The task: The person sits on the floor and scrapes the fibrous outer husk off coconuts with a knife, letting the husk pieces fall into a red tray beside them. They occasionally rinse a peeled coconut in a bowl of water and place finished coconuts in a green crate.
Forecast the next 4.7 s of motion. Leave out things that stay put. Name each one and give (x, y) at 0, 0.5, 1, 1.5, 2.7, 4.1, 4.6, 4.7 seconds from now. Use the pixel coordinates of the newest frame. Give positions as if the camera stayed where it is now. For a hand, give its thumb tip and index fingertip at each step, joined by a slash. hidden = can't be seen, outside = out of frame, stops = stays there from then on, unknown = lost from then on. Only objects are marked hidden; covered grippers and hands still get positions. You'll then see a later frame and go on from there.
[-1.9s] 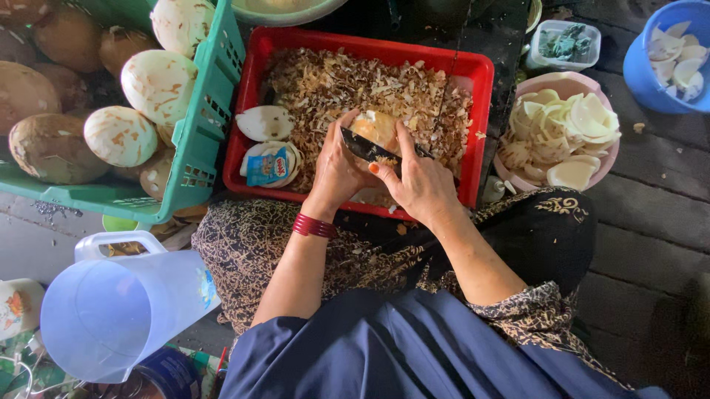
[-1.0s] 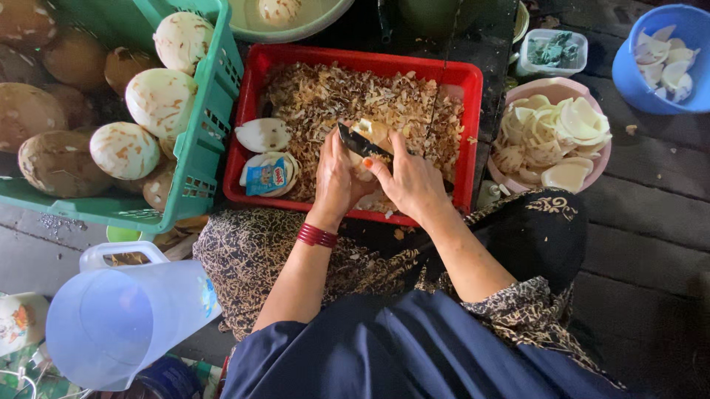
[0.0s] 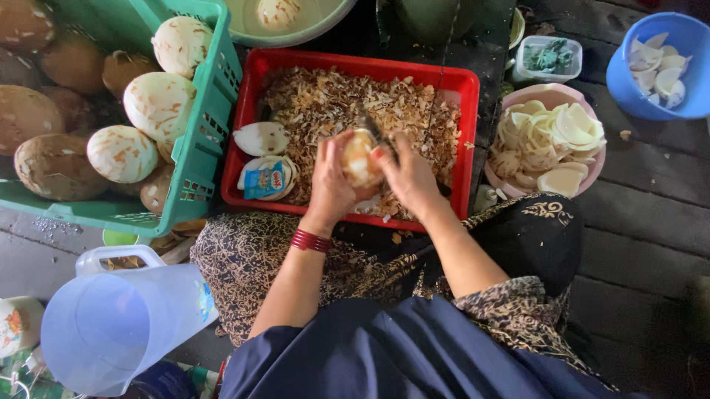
dark-bladed knife: (393, 157) (379, 174) (380, 172) (381, 147) (400, 178) (398, 166) (389, 151) (396, 163)
left hand: (387, 186)/(352, 131) (379, 177)/(346, 131) (382, 172)/(346, 133) (377, 167)/(344, 138) (382, 187)/(336, 130) (386, 181)/(346, 127) (385, 180)/(356, 128) (385, 181)/(355, 129)
right hand: (373, 151)/(382, 139) (359, 183)/(383, 140) (361, 176)/(384, 151) (373, 148)/(380, 146) (394, 144)/(388, 156) (391, 135)/(387, 147) (383, 151)/(397, 140) (386, 138)/(391, 161)

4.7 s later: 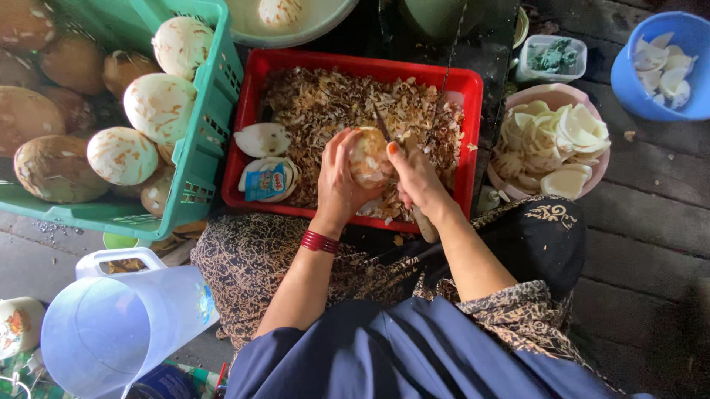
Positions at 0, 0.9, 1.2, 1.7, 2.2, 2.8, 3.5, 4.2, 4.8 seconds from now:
dark-bladed knife: (398, 164) (395, 152) (408, 171) (406, 172) (390, 159) (375, 184) (377, 173) (378, 179) (398, 148)
left hand: (387, 182)/(357, 129) (389, 186)/(360, 127) (385, 189)/(345, 127) (380, 190)/(344, 134) (382, 189)/(342, 134) (376, 180)/(343, 134) (373, 173)/(349, 132) (377, 179)/(345, 128) (380, 190)/(349, 134)
right hand: (388, 139)/(394, 161) (380, 154)/(399, 147) (404, 143)/(395, 145) (401, 140)/(389, 153) (381, 166)/(394, 123) (358, 193)/(391, 136) (358, 175)/(387, 131) (356, 186)/(385, 129) (381, 139)/(387, 135)

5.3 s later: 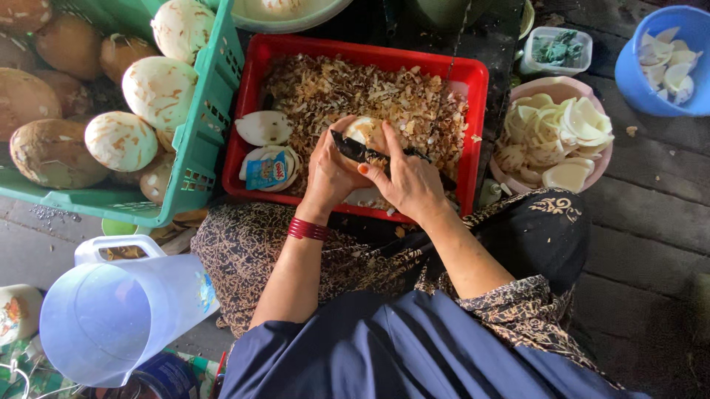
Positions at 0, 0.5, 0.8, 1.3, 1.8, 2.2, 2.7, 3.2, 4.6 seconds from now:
dark-bladed knife: (382, 160) (400, 123) (385, 162) (380, 137) (385, 157) (382, 141) (408, 152) (395, 137) (384, 152)
right hand: (360, 165)/(389, 120) (386, 119)/(390, 128) (365, 158)/(389, 115) (371, 135)/(392, 122) (373, 154)/(396, 119) (376, 132)/(390, 123) (393, 142)/(401, 123) (382, 138)/(400, 133) (365, 150)/(394, 122)

